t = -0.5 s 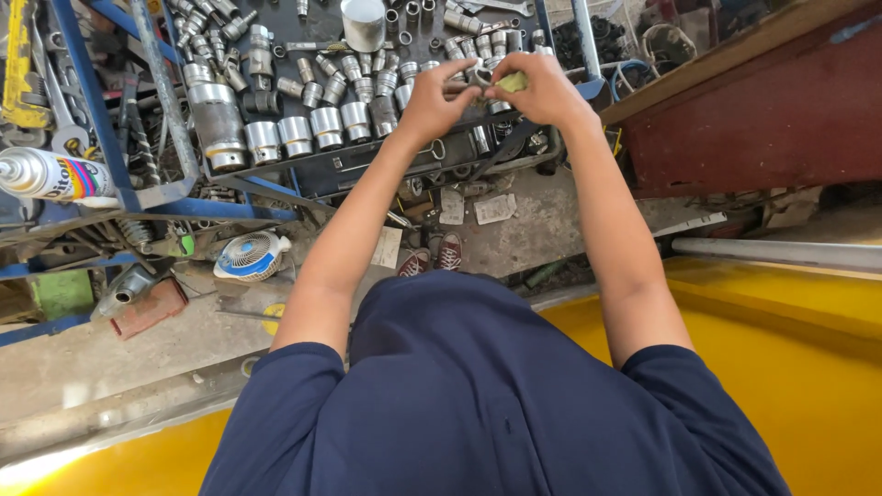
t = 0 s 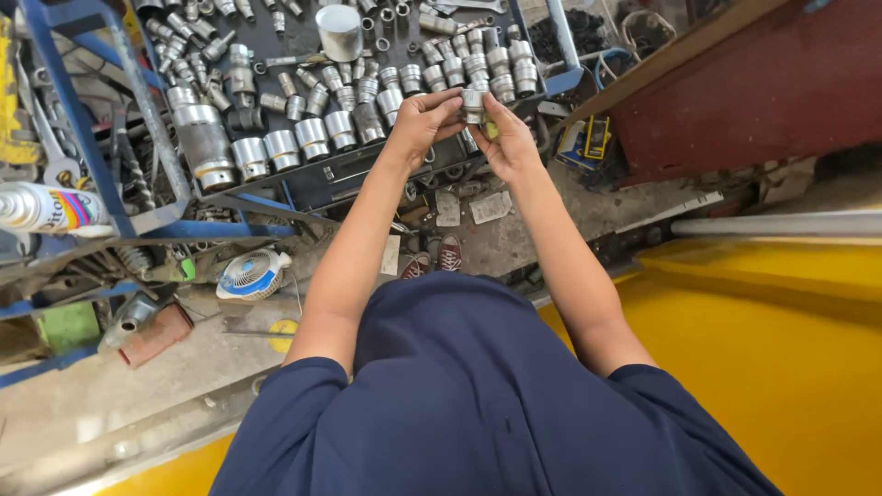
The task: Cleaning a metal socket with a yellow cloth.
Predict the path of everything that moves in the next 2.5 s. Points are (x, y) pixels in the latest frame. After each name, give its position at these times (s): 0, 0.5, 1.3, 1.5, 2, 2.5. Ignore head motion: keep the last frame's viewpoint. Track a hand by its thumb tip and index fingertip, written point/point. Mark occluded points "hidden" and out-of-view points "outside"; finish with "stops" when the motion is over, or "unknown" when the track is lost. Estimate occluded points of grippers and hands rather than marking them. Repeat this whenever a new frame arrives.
chrome metal socket: (473, 105) (591, 172) (741, 344) (745, 339) (719, 295) (743, 278)
small yellow cloth: (491, 130) (604, 199) (723, 368) (758, 369) (770, 315) (809, 290)
left hand: (457, 99)/(464, 91) (586, 160)/(596, 154) (748, 329)/(747, 329) (753, 323)/(753, 328) (720, 281)/(734, 296) (746, 257)/(763, 271)
right hand: (493, 97)/(483, 97) (611, 176)/(606, 169) (755, 367)/(749, 353) (764, 378)/(784, 360) (738, 331)/(765, 315) (785, 304)/(818, 291)

